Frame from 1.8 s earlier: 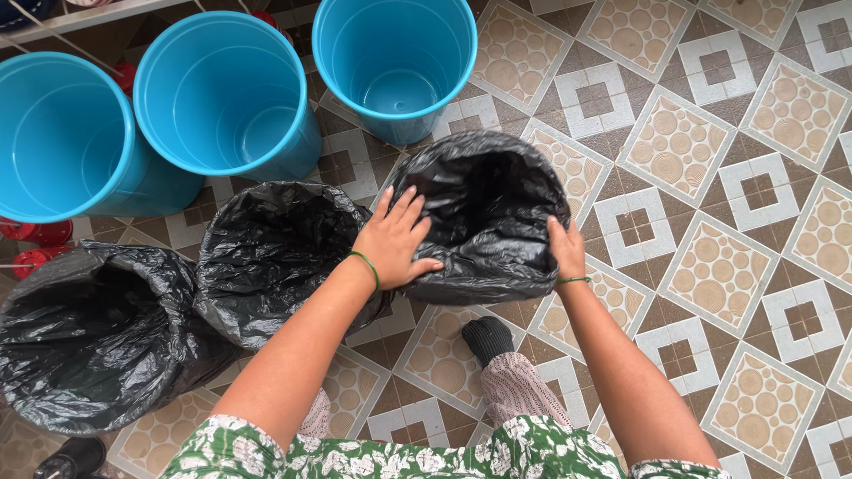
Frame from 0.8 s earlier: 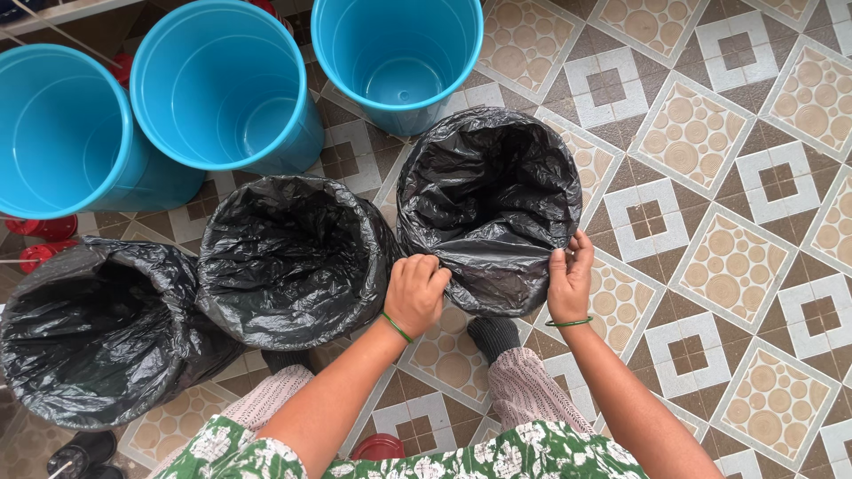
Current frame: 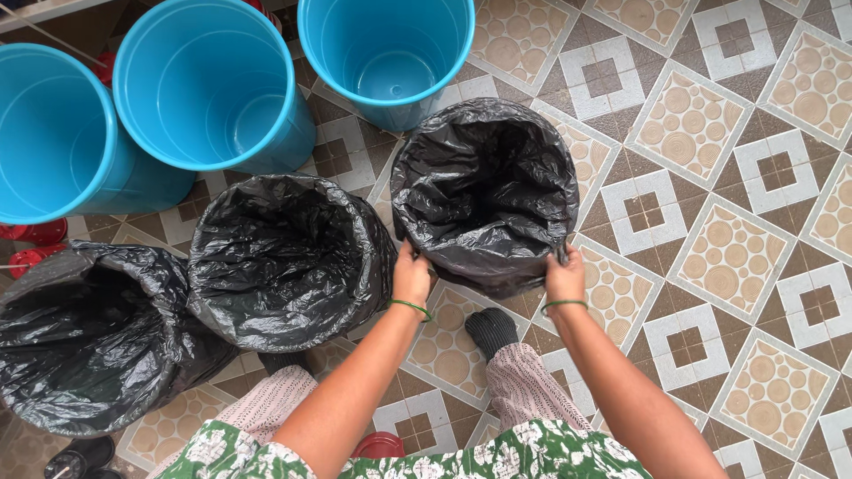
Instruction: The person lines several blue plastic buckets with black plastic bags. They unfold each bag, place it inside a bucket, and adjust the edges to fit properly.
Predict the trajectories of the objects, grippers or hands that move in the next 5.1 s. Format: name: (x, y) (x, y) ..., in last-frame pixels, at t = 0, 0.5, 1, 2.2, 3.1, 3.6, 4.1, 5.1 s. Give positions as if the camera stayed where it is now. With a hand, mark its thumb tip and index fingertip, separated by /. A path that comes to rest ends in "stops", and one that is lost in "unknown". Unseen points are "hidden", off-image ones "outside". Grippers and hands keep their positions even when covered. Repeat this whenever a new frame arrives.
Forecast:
black plastic bag lining a bucket: (485, 197) (485, 199) (499, 212) (503, 230) (509, 224) (490, 232) (505, 225) (498, 232)
left hand: (426, 251)/(422, 232) (433, 231)/(398, 202) (414, 230)/(398, 179) (421, 237)/(406, 195) (427, 197)/(451, 150) (433, 174)/(471, 137) (457, 194)/(487, 161) (468, 239)/(468, 219)
right hand: (548, 250)/(561, 236) (566, 225)/(596, 198) (598, 210)/(595, 204) (521, 138)/(517, 126) (559, 158)/(569, 129) (558, 202)/(572, 164) (539, 233)/(553, 190) (497, 231)/(494, 218)

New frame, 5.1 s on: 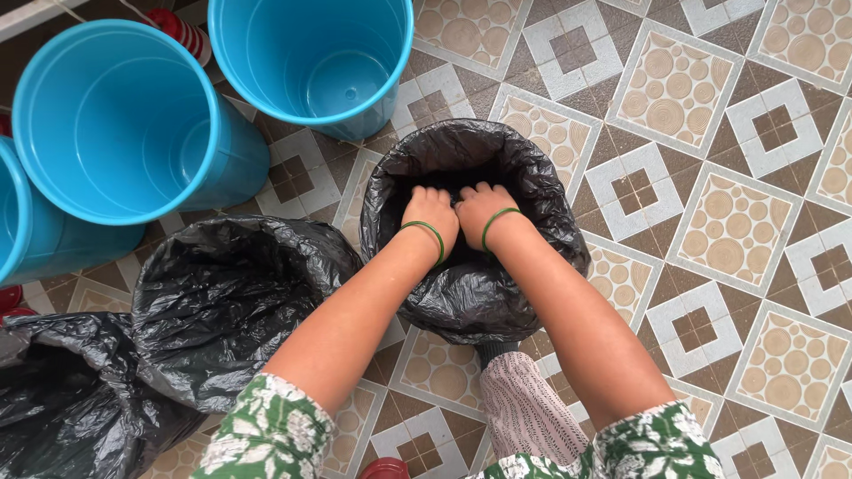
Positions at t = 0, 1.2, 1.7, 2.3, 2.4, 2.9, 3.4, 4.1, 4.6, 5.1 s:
black plastic bag lining a bucket: (473, 229) (468, 231) (469, 224) (459, 222) (459, 222) (455, 217) (459, 212) (456, 210) (456, 223) (450, 229)
left hand: (441, 242)/(440, 219) (376, 198)/(382, 141) (483, 321)/(479, 264) (421, 301)/(428, 289) (414, 297)/(425, 286) (517, 291)/(527, 246) (510, 300)/(524, 261) (526, 308)/(523, 264) (444, 154)/(473, 116) (404, 154)/(409, 100)
right hand: (471, 229)/(467, 215) (527, 239)/(568, 201) (491, 318)/(502, 267) (554, 270)/(550, 262) (561, 269)/(556, 263) (551, 221)/(563, 206) (560, 159)/(570, 160) (527, 120)/(535, 105) (532, 176)/(537, 140) (516, 175)/(537, 128)

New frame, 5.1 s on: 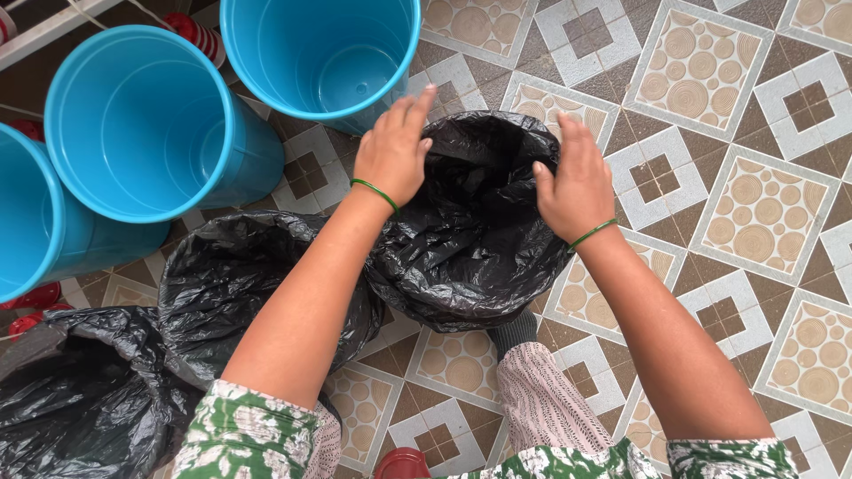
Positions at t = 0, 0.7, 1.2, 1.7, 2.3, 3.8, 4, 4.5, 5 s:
black plastic bag lining a bucket: (470, 221) (478, 221) (489, 214) (504, 210) (511, 221) (496, 209) (494, 207) (504, 203) (499, 200)
left hand: (423, 144)/(428, 88) (425, 152)/(478, 107) (445, 143)/(448, 82) (419, 191)/(412, 143) (436, 172)/(406, 118) (450, 309)/(463, 267) (420, 273)/(420, 269) (477, 284)/(486, 262) (434, 271)/(440, 258)
right hand: (540, 165)/(563, 115) (565, 189)/(575, 172) (584, 174)/(596, 160) (413, 272)/(423, 221) (450, 309)/(463, 259) (462, 310)/(467, 289) (485, 302)/(483, 284) (504, 292)/(500, 280) (533, 284)/(529, 275)

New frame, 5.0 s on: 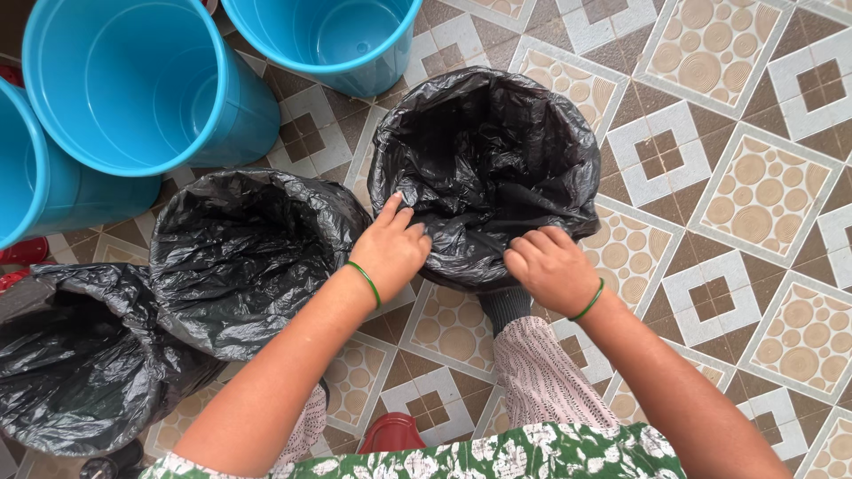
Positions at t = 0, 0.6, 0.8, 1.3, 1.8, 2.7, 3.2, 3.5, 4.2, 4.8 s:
black plastic bag lining a bucket: (485, 178) (475, 175) (472, 174) (469, 174) (485, 179) (498, 189) (489, 180) (485, 181) (481, 177) (419, 251)
left hand: (417, 252)/(423, 238) (459, 278)/(457, 272) (498, 297)/(507, 238) (516, 278)/(550, 229) (457, 232)/(469, 190) (450, 215)/(453, 174) (468, 169)/(465, 161) (425, 113)/(445, 60) (406, 147)/(409, 86) (384, 326)/(378, 312)
right hand: (517, 265)/(514, 256) (532, 267)/(533, 230) (550, 219)/(567, 171) (575, 113)/(591, 105) (486, 237)/(474, 179) (503, 242)/(506, 190) (485, 195)/(495, 158) (514, 128)/(517, 63) (521, 137)/(536, 78) (391, 338)/(377, 311)

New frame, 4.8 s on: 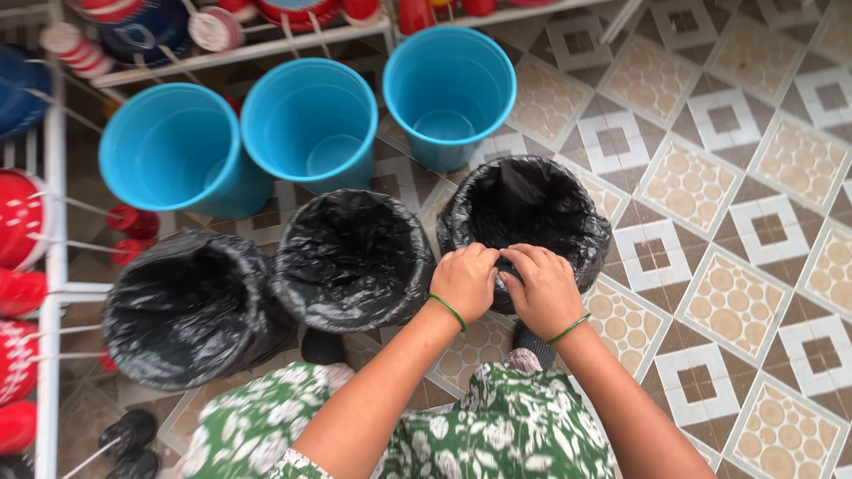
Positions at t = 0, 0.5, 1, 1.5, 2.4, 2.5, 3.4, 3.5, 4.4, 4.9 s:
black plastic bag: hidden hidden outside outside (175, 469) (185, 456) (124, 442) (138, 430) (716, 365) (680, 333)
left hand: (493, 271)/(495, 257) (350, 353)/(346, 352) (117, 452)/(121, 444) (183, 450)/(182, 441) (276, 400)/(273, 428) (281, 396)/(285, 403) (249, 318)/(259, 312) (274, 276)/(289, 272) (663, 282)/(674, 277) (647, 295)/(634, 285)
right hand: (505, 278)/(506, 252) (355, 384)/(349, 351) outside/(102, 454) outside/(145, 469) (259, 445)/(243, 433) (267, 437)/(250, 424) (253, 378)/(237, 319) (280, 349)/(263, 282) (677, 347)/(708, 281) (680, 344)/(704, 309)

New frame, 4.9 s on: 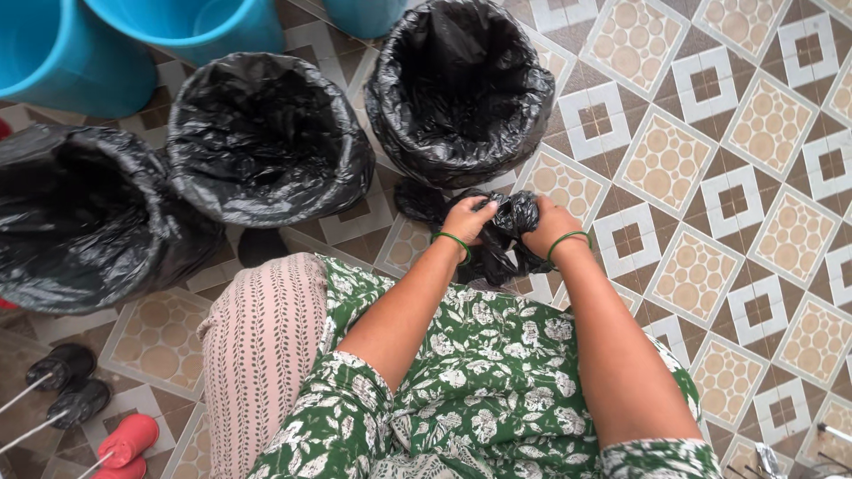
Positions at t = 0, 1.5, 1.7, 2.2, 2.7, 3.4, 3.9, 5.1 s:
black plastic bag: (498, 229) (222, 295) (128, 289) outside outside outside outside outside
left hand: (494, 205)/(487, 200) (255, 135)/(257, 121) (175, 154)/(173, 135) (194, 226)/(144, 172) (146, 207)/(128, 182) (28, 258)/(11, 248) outside/(16, 254) (93, 218)/(112, 202)
right hand: (528, 237)/(539, 201) (307, 149)/(300, 147) (271, 128)/(260, 126) (167, 171)/(146, 163) (157, 211)/(150, 187) (224, 123)/(240, 124) (263, 94)/(270, 96) (90, 221)/(62, 133)

